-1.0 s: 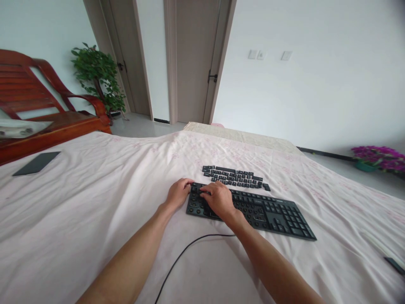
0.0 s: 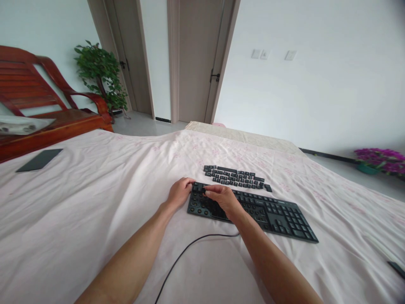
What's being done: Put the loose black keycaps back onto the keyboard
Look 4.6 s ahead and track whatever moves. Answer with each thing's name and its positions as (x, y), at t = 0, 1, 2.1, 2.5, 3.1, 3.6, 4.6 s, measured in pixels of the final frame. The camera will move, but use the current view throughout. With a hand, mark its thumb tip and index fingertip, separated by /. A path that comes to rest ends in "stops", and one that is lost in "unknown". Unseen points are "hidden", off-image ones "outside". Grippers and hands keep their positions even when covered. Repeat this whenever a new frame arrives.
black keycap: (204, 190) (195, 192) hidden hidden hidden hidden hidden
right hand: (205, 193)/(204, 189) (197, 194)/(195, 193) (198, 195)/(196, 197) (199, 199)/(196, 198) (220, 178)/(218, 180) (218, 178)/(216, 179) (214, 179)/(213, 180)

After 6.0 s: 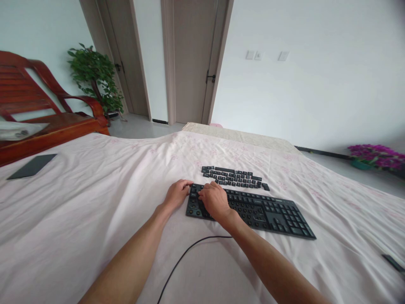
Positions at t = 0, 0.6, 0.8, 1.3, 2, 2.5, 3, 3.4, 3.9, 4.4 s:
black keycap: (217, 181) (217, 181) (217, 181) (217, 181) (216, 180) (214, 180) (211, 187) (206, 196) stops
left hand: (188, 188)/(195, 183) (188, 188)/(194, 183) (187, 188)/(194, 183) (188, 187)/(194, 184) (188, 187)/(194, 183) (188, 187)/(194, 183) (189, 186)/(195, 184) (189, 187)/(194, 184) (191, 185)/(196, 182) (197, 189)/(200, 181)
right hand: (200, 196)/(202, 198) (205, 200)/(199, 197) (204, 203)/(199, 198) (220, 179)/(220, 183) (218, 181)/(217, 181) (217, 182)/(213, 181) (213, 188)/(212, 185) (207, 198)/(205, 194) stops

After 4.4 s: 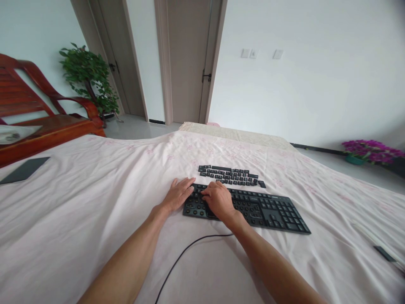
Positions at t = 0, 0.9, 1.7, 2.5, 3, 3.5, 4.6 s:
left hand: (193, 189)/(196, 180) (192, 219)/(198, 181) stops

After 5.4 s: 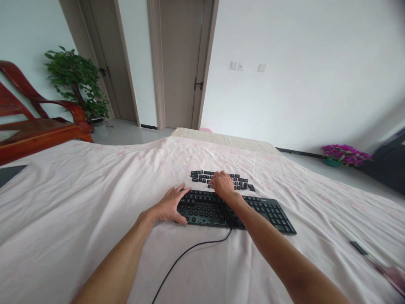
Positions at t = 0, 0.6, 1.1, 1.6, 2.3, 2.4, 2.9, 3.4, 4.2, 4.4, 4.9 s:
black keycap: (210, 186) (209, 185) (204, 187) (205, 187) (203, 188) (201, 195) (197, 201) hidden hidden hidden hidden
right hand: (212, 185)/(210, 185) (211, 183)/(211, 186) (206, 187)/(205, 188) (207, 189)/(205, 187) (205, 189)/(204, 189) (203, 195)/(201, 195) (200, 202)/(200, 204) (200, 203)/(200, 205) (200, 204)/(199, 206) (199, 205)/(198, 207) (205, 202)/(201, 203)

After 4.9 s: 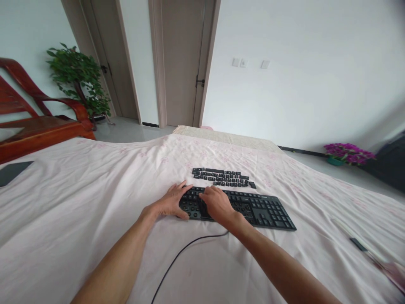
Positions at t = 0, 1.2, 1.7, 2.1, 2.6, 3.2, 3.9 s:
black keycap: (215, 182) (209, 186) (206, 198) (205, 199) (205, 199) hidden hidden
right hand: (207, 198)/(202, 199) (212, 187)/(210, 185) (207, 199)/(206, 198) (206, 198)/(206, 201) (207, 198)/(207, 203) (209, 207)/(203, 202) (222, 181)/(222, 184)

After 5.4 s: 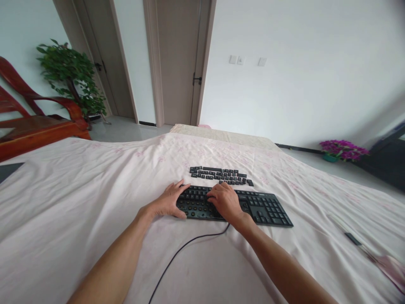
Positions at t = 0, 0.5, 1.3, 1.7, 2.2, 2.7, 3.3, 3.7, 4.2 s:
left hand: (184, 219)/(189, 185) (183, 219)/(189, 185) (183, 219)/(189, 185) (183, 219)/(190, 185) (183, 219)/(189, 185) (187, 205)/(187, 182) (181, 188)/(184, 182) (181, 189)/(185, 183) (186, 194)/(186, 183)
right hand: (210, 199)/(208, 197) (208, 199)/(207, 199) (209, 199)/(207, 198) (208, 199)/(208, 200) (209, 203)/(206, 202) (240, 196)/(230, 190) (280, 199)/(276, 195) (283, 201)/(279, 196) (280, 202)/(277, 197)

